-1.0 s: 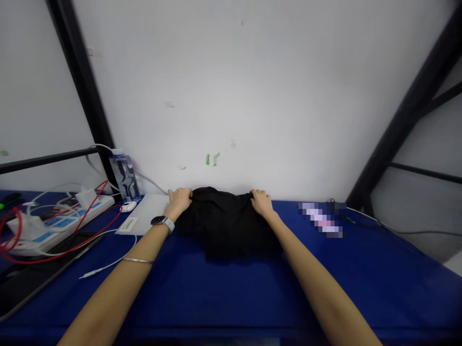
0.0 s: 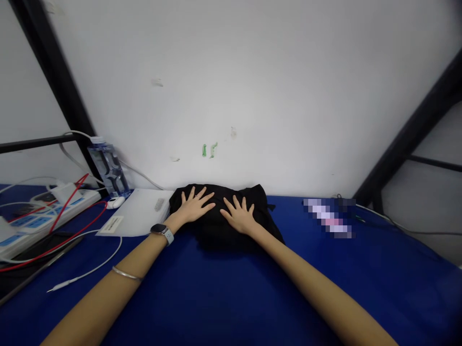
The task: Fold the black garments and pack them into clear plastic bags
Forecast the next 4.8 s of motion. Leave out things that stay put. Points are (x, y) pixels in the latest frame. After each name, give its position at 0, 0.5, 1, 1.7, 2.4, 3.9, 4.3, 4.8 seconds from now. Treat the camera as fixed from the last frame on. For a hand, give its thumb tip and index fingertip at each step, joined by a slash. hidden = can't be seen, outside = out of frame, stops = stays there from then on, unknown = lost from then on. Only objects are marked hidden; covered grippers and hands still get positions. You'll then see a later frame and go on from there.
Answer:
left hand: (215, 205)/(214, 193) (214, 204)/(213, 194) (222, 217)/(225, 206) stops
right hand: (220, 211)/(224, 198) (222, 210)/(224, 198) (233, 210)/(227, 204) (241, 217)/(235, 218) stops

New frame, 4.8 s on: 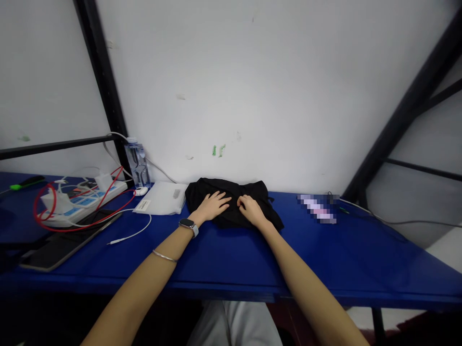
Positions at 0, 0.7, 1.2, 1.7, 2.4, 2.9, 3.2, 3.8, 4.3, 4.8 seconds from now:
right hand: (243, 206)/(238, 207) (243, 206)/(238, 207) (243, 206)/(238, 207) (242, 206)/(238, 207) (239, 206)/(235, 200) (239, 206)/(234, 201) (239, 207)/(235, 203) (260, 187)/(257, 178) (262, 183)/(259, 182) (283, 210)/(276, 204)

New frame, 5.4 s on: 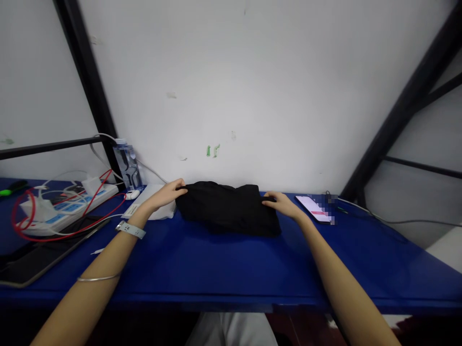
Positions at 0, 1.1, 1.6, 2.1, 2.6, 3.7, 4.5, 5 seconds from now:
left hand: (188, 190)/(186, 191) (205, 182)/(203, 179) (217, 196)/(206, 201) (218, 191)/(215, 188) (255, 190)/(246, 189) (176, 201)/(167, 205) (169, 200)/(164, 206) (167, 204)/(167, 205)
right hand: (263, 202)/(265, 204) (212, 221)/(209, 223) (252, 196)/(247, 193) (254, 192)/(250, 191) (259, 191)/(255, 190) (228, 223)/(228, 204) (244, 199)/(236, 202) (232, 218)/(230, 202)

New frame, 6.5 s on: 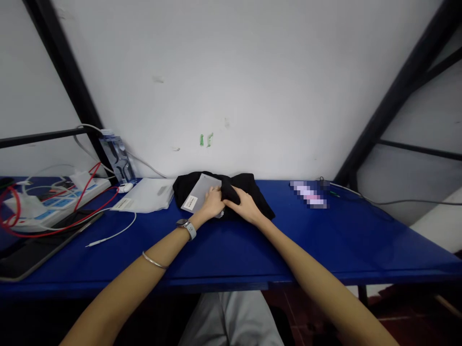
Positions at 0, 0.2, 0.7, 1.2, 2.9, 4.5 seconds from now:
black garment: (225, 195) (226, 195) (225, 197) (212, 195) stops
clear plastic bag with label: (202, 194) (203, 194) (202, 193) (202, 193) (206, 185) (219, 180)
left hand: (224, 198)/(226, 198) (225, 198)/(224, 201) (219, 193)/(223, 197) (218, 188)/(221, 193) unknown
right hand: (227, 199)/(228, 185) (227, 199)/(228, 185) (237, 205)/(223, 187) (238, 208)/(220, 198) (214, 188)/(212, 182) (213, 179)/(216, 179)

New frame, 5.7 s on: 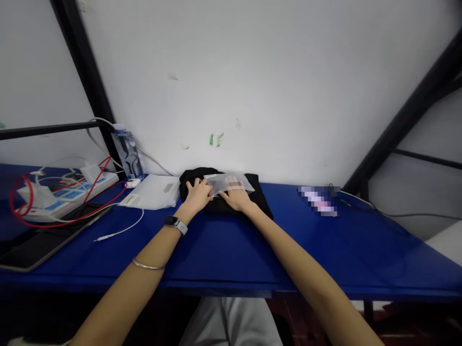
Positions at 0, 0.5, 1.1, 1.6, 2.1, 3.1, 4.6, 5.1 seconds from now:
clear plastic bag with label: (227, 184) (225, 184) (225, 183) (224, 184) (220, 183) (222, 190) (284, 195) (286, 195)
left hand: (212, 197)/(210, 197) (210, 192)/(211, 193) (208, 192)/(209, 196) (207, 191)/(208, 194) (201, 187)/(202, 191) (210, 188)/(218, 180) (196, 192)/(194, 195) (195, 191)/(194, 195)
right hand: (220, 193)/(224, 182) (228, 192)/(226, 188) (217, 196)/(215, 189) (223, 191)/(223, 192) (245, 188)/(244, 191) (236, 197)/(222, 184) (283, 208)/(275, 192) unknown

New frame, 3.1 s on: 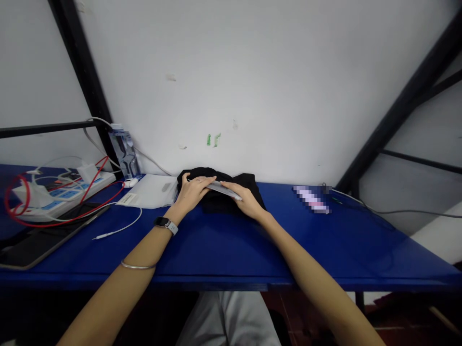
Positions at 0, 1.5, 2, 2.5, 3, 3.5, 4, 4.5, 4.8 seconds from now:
black garment: (221, 196) (221, 196) (221, 196) (227, 193) (228, 192) (228, 190) (225, 192) (224, 192) (229, 191)
clear plastic bag with label: (220, 187) (279, 193) (281, 192) stops
left hand: (208, 187)/(216, 179) (193, 190)/(192, 194) (193, 189)/(192, 194) (197, 172)/(198, 167) (196, 172)/(196, 172) (181, 183)/(182, 182) (187, 190)/(185, 186) (187, 171)/(184, 170) (217, 165)/(216, 159)
right hand: (233, 195)/(220, 183) (278, 206)/(271, 190) unknown

